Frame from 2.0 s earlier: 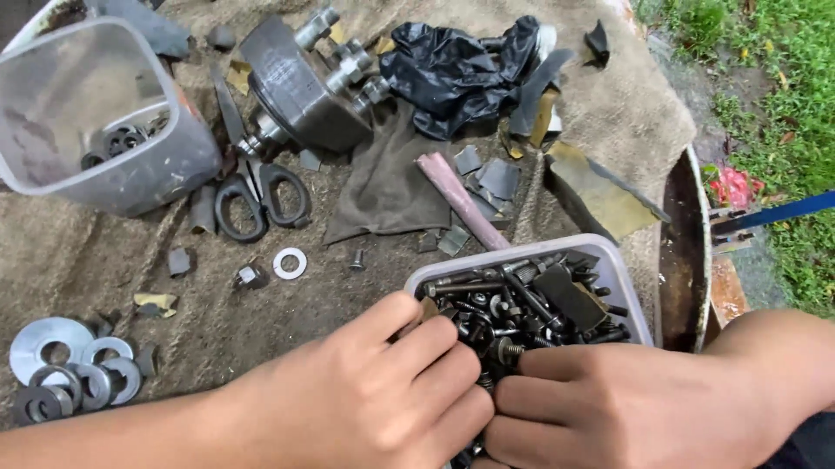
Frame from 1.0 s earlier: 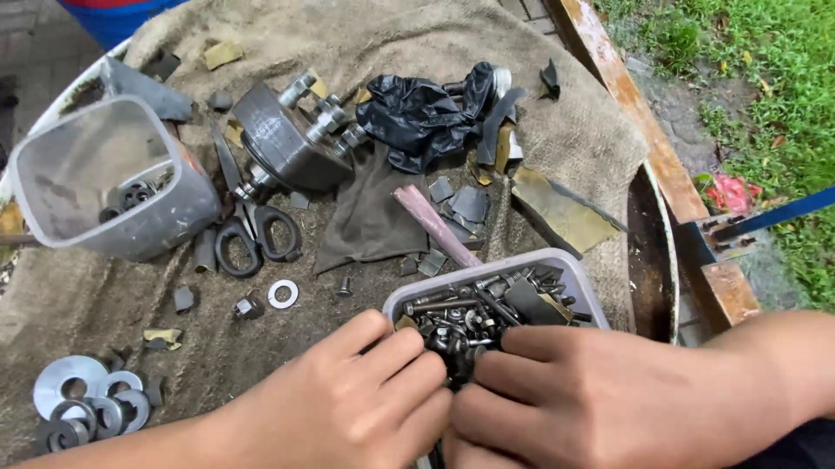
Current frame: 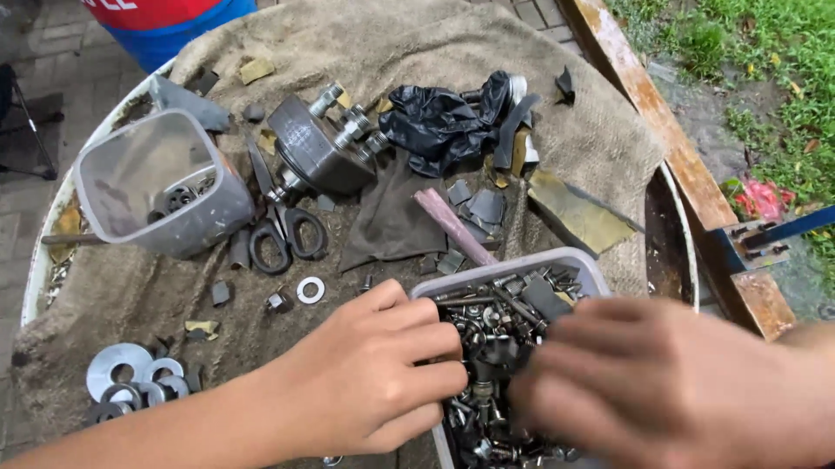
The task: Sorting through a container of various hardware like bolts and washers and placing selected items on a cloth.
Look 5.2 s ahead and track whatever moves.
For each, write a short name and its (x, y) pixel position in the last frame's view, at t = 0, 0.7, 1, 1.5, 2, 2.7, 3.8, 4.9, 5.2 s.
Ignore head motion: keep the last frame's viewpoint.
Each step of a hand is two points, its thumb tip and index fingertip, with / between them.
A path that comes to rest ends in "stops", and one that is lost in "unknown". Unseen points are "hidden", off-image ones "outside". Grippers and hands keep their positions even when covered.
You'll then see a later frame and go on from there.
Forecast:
short metal sleeve: hidden hidden hidden hidden hidden hidden hidden (433, 373) (373, 365)
left hand: (447, 392)/(431, 390) (453, 376)/(431, 384) (452, 383)/(429, 384) (461, 387)/(427, 381) (454, 388)/(427, 382) (462, 301)/(480, 312) (278, 409)/(246, 400) (435, 379)/(438, 355) (365, 385)/(370, 352)
right hand: (529, 454)/(554, 423) (574, 387)/(625, 393) (627, 363)/(629, 335) (556, 416)/(593, 415) (577, 280)/(587, 276) (640, 250)/(625, 235) (555, 351)/(538, 326) (545, 346)/(531, 334) (560, 343)/(545, 330)

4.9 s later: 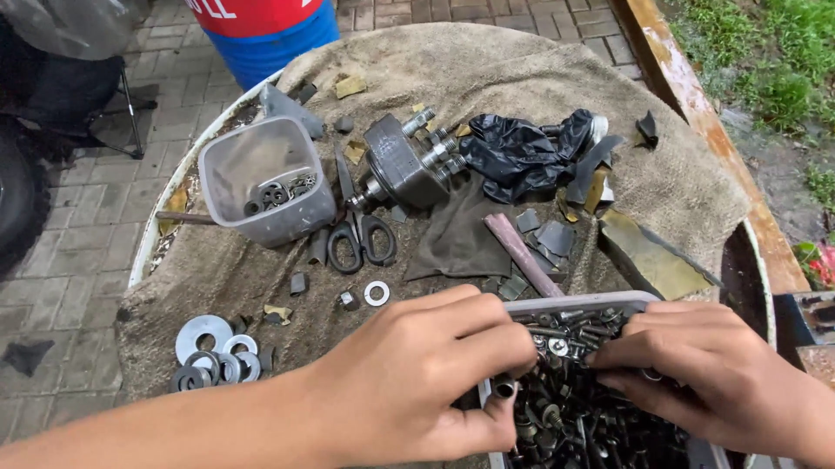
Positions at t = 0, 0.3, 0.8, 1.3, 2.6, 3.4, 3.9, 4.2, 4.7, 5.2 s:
short metal sleeve: (504, 387) (434, 370) hidden hidden hidden hidden hidden hidden hidden hidden
left hand: (504, 393)/(512, 370) (425, 388)/(433, 358) (378, 374)/(393, 325) (442, 390)/(494, 314) (458, 357)/(475, 334) (462, 346)/(470, 335) stops
right hand: (607, 381)/(593, 367) (623, 381)/(607, 366) (544, 385)/(576, 374) (525, 346)/(585, 339) (524, 413)/(556, 388) (536, 410)/(520, 415) (528, 412)/(554, 408) (519, 431)/(528, 423) (523, 422)/(577, 400) (520, 414)/(574, 394)

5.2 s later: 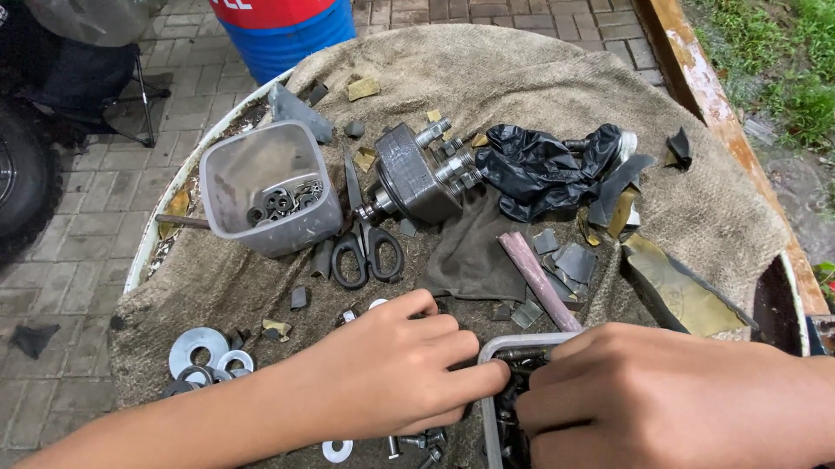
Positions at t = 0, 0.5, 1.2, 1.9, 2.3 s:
right hand: outside/(600, 462) outside outside outside outside/(571, 452)

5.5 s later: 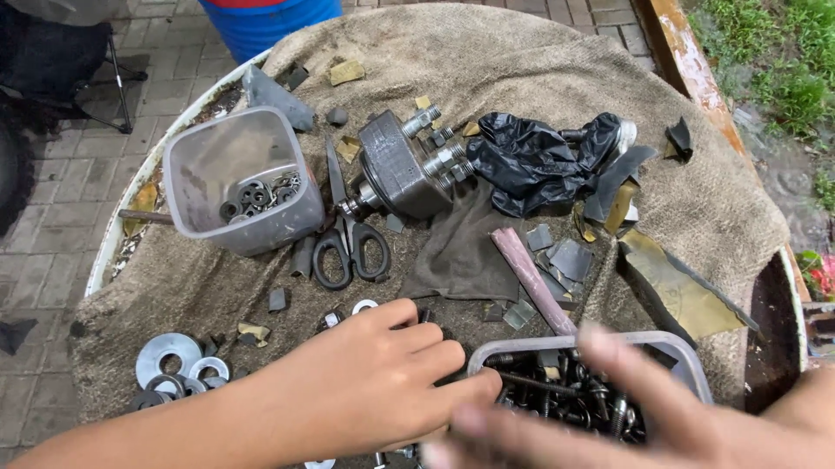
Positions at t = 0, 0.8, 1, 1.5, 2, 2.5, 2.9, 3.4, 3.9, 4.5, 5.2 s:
long dark steel bolt: hidden hidden hidden (521, 461) (481, 393) (479, 402) (486, 396) (483, 397) (476, 410) (481, 410) hidden
left hand: (459, 387)/(478, 385) (449, 418)/(500, 351) (474, 414)/(538, 358) (480, 427)/(494, 360) (482, 414)/(439, 384) (473, 427)/(425, 397) (482, 414)/(423, 386) (484, 425)/(424, 390) (483, 422)/(419, 401) (488, 427)/(430, 396) (485, 439)/(418, 411)
right hand: (705, 439)/(465, 457) outside/(421, 423) unknown

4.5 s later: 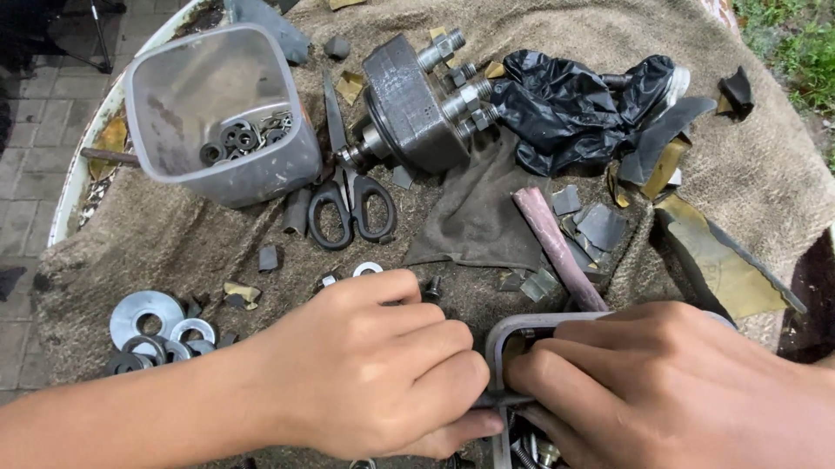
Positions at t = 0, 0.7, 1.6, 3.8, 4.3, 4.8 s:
left hand: (507, 425)/(438, 383) (506, 441)/(424, 399) (504, 424)/(418, 392) unknown
right hand: (524, 405)/(544, 399) (513, 420)/(569, 413) (508, 419)/(564, 402) unknown

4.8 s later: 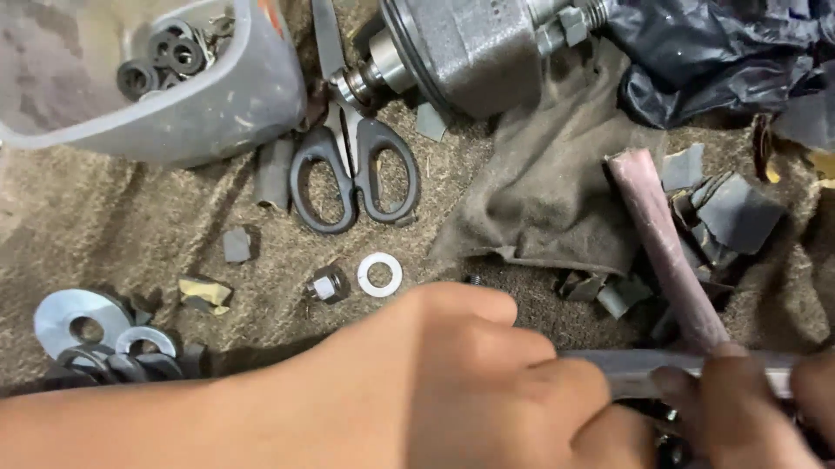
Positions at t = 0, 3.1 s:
left hand: outside outside/(582, 425)

